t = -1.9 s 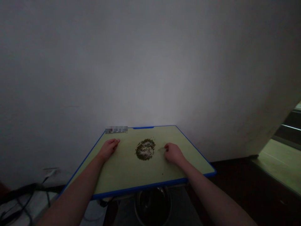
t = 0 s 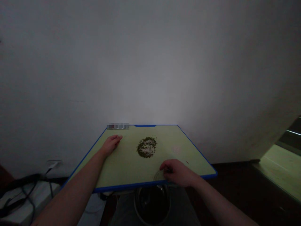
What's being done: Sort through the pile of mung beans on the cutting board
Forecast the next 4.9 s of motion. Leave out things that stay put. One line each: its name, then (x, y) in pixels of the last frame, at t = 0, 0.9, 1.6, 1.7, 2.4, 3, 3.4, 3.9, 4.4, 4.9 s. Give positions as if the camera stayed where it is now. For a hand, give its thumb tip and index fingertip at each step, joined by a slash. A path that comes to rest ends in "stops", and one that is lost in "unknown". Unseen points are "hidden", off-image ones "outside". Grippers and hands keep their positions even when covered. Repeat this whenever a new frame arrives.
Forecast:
clear plastic scraper: (159, 175) (163, 139) (171, 145) (172, 144) (151, 134) (153, 139) (157, 139) (150, 133) (153, 139) (158, 142)
right hand: (168, 174)/(162, 170) (166, 143)/(165, 136) (174, 145)/(171, 141) (174, 143)/(172, 138) (154, 134)/(152, 133) (157, 140)/(155, 140) (162, 139)/(159, 138) (153, 133)/(151, 133) (156, 137)/(154, 138) (163, 142)/(162, 145)

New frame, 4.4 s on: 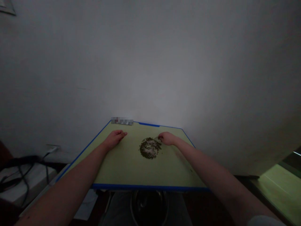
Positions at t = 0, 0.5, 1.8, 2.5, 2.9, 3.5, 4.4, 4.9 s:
clear plastic scraper: (158, 139) (163, 144) (164, 152) (160, 160) (165, 166) (164, 180) (158, 179) (151, 174)
right hand: (161, 139)/(158, 139) (168, 145)/(166, 148) (170, 152)/(164, 150) (166, 158)/(160, 155) (172, 164)/(165, 161) (172, 178)/(164, 175) (164, 174)/(156, 174) (158, 170)/(149, 170)

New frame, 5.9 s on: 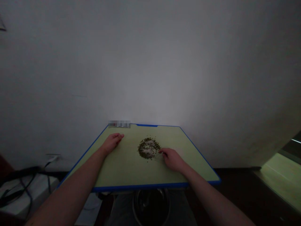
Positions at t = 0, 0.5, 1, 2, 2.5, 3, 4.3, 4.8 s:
clear plastic scraper: (159, 156) (151, 155) (154, 158) (153, 177) (156, 178) (171, 148) (150, 135) (158, 141)
right hand: (164, 154)/(159, 152) (156, 154)/(150, 153) (160, 156)/(154, 155) (159, 171)/(151, 171) (164, 172)/(157, 171) (176, 150)/(172, 146) (154, 135)/(149, 133) (161, 143)/(157, 140)

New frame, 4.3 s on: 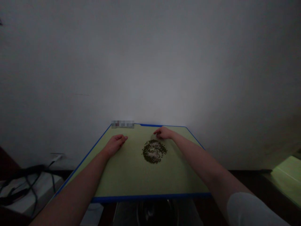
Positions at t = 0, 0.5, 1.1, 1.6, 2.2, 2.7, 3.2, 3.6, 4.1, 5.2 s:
clear plastic scraper: (155, 137) (164, 144) (169, 148) (171, 150) (172, 149) (169, 138) (157, 139) (153, 134) (164, 136) (173, 153)
right hand: (159, 137)/(154, 134) (168, 146)/(163, 142) (172, 151)/(168, 146) (177, 152)/(173, 147) (179, 152)/(174, 147) (173, 141)/(169, 137) (162, 139)/(158, 138) (159, 136)/(156, 135) (168, 140)/(165, 139) (178, 156)/(175, 154)

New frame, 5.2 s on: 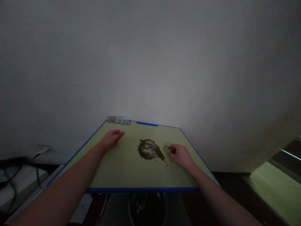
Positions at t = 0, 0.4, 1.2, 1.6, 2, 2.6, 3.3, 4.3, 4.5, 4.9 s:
clear plastic scraper: (167, 150) (166, 155) (143, 134) (139, 136) (144, 140) (169, 148) (171, 158) (166, 160) (164, 159) (160, 158)
right hand: (171, 153)/(168, 151) (167, 158)/(165, 152) (149, 132)/(146, 131) (145, 136)/(143, 136) (147, 141)/(143, 141) (173, 149)/(170, 145) (178, 161)/(174, 155) (171, 162)/(167, 156) (170, 161)/(165, 155) (164, 159)/(158, 153)

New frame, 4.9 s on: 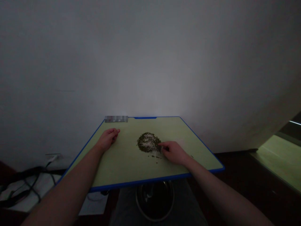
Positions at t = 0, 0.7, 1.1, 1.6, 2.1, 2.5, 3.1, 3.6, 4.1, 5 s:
clear plastic scraper: (159, 149) (156, 155) (155, 162) (158, 169) (149, 166) (154, 173) (136, 170) (140, 157) (153, 161) (163, 158)
right hand: (164, 150)/(157, 145) (161, 152)/(154, 147) (161, 158)/(153, 154) (166, 166)/(159, 161) (160, 163)/(152, 159) (162, 169)/(155, 166) (143, 183)/(138, 176) (137, 169)/(135, 169) (155, 174)/(151, 170) (167, 171)/(162, 167)

